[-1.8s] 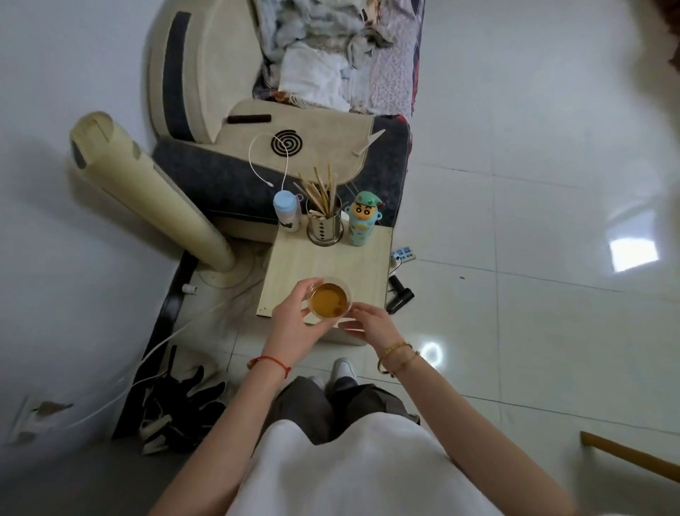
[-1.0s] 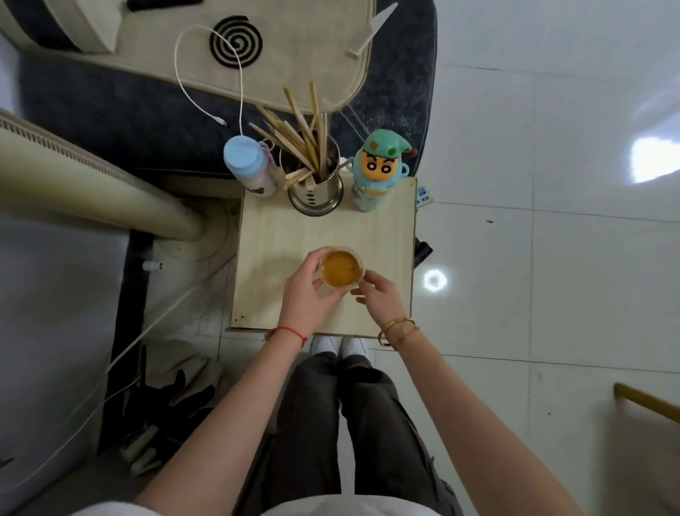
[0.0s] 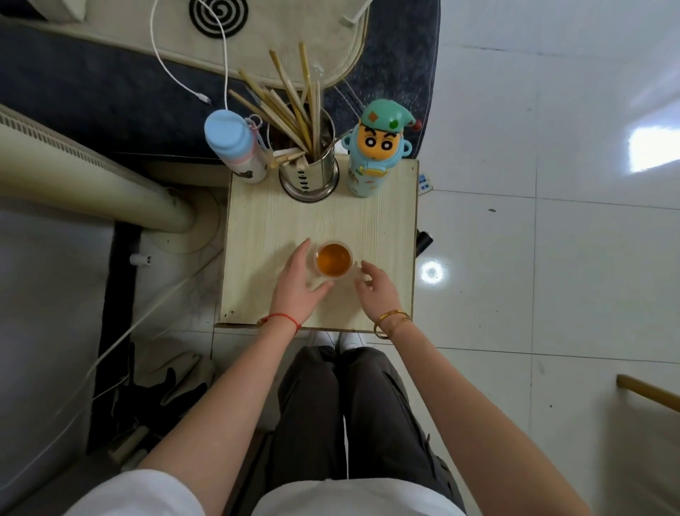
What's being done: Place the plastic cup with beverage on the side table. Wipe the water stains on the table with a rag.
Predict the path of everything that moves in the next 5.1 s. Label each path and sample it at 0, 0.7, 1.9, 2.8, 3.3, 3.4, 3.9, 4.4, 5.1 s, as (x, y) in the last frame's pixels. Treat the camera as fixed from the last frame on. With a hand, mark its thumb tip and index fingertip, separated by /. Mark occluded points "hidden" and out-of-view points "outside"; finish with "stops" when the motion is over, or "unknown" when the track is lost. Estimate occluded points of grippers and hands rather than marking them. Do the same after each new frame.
left hand: (333, 281)/(308, 241) (330, 339)/(335, 284) outside outside outside outside outside outside outside
right hand: (358, 279)/(362, 263) (475, 382)/(498, 324) outside unknown

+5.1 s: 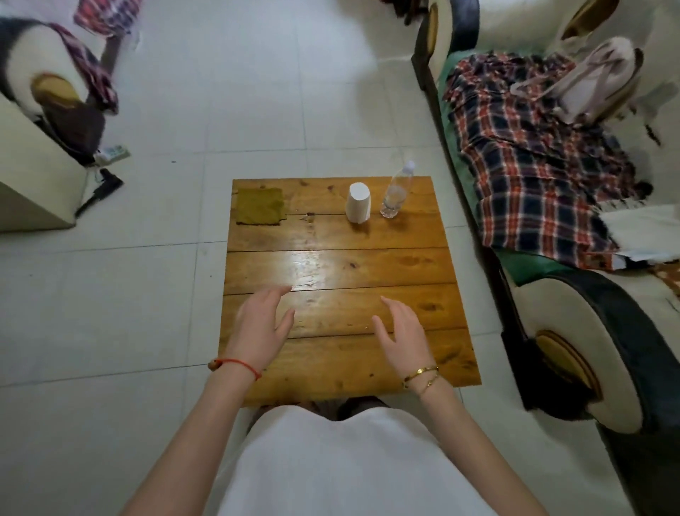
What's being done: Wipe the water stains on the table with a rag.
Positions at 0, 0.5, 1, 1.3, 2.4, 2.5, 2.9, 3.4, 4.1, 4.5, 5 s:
mustard-yellow rag: (260, 206) (260, 206) (260, 206) (261, 206) (286, 233) (298, 243) (375, 287) (420, 331) (393, 354) stops
left hand: (292, 310)/(291, 284) (275, 286)/(269, 268) (233, 221)/(230, 216) (240, 214)/(235, 214) (271, 242)/(265, 229) (278, 254)/(273, 240) (305, 309)/(301, 288) (335, 346)/(329, 323) (341, 358)/(335, 335) (340, 355)/(333, 333) (332, 339)/(325, 318)
right hand: (374, 315)/(381, 294) (358, 267)/(359, 257) (289, 209)/(295, 208) (282, 209)/(288, 211) (297, 226)/(292, 227) (308, 238)/(301, 237) (388, 284)/(380, 280) (432, 331)/(424, 327) (392, 364)/(390, 356) (375, 373)/(379, 357) (374, 362)/(386, 340)

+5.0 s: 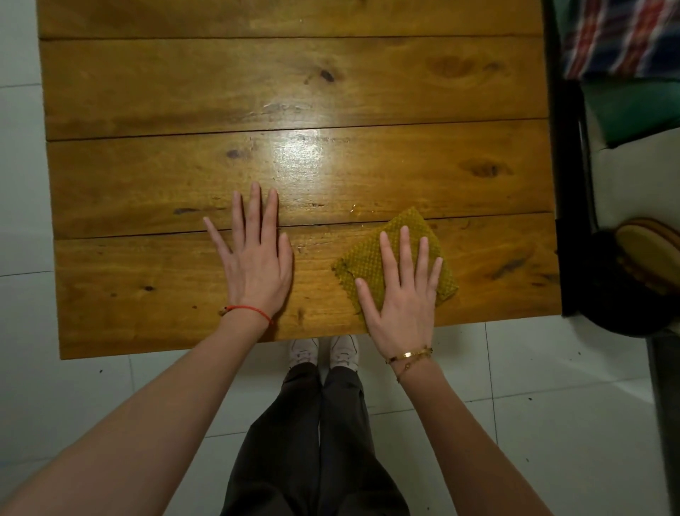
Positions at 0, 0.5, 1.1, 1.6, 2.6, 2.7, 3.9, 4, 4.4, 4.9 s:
mustard-yellow rag: (394, 264) (397, 241) (350, 204) (335, 166) (332, 100) (372, 81) (351, 111) (307, 119) (349, 70) (370, 164)
left hand: (282, 234)/(266, 191) (283, 234)/(268, 191) (278, 230)/(269, 190) (234, 164)/(221, 119) (236, 169)/(222, 122) stops
right hand: (363, 276)/(390, 236) (370, 252)/(379, 212) (318, 228)/(330, 184) (305, 193)/(314, 147) (306, 128)/(315, 83) (342, 96)/(361, 55) (316, 113)/(339, 75) (277, 146)/(286, 102) (314, 74)/(335, 34) (338, 178)/(363, 140)

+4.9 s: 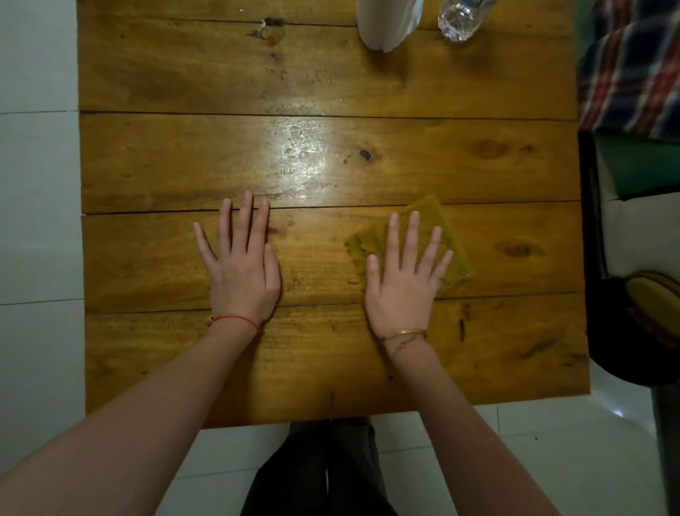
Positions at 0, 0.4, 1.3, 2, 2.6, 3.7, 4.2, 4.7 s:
mustard-yellow rag: (409, 249) (416, 318) (430, 307) (343, 324) (348, 343) (197, 130) outside outside
left hand: (268, 246)/(260, 202) (267, 270)/(256, 225) (279, 324)/(265, 282) (276, 337)/(268, 308) (320, 349)/(299, 333) (152, 146)/(143, 113) outside outside
right hand: (374, 256)/(399, 219) (382, 331)/(399, 289) (393, 312)/(415, 272) (311, 366)/(299, 317) (378, 348)/(393, 353) (241, 136)/(255, 92) outside outside

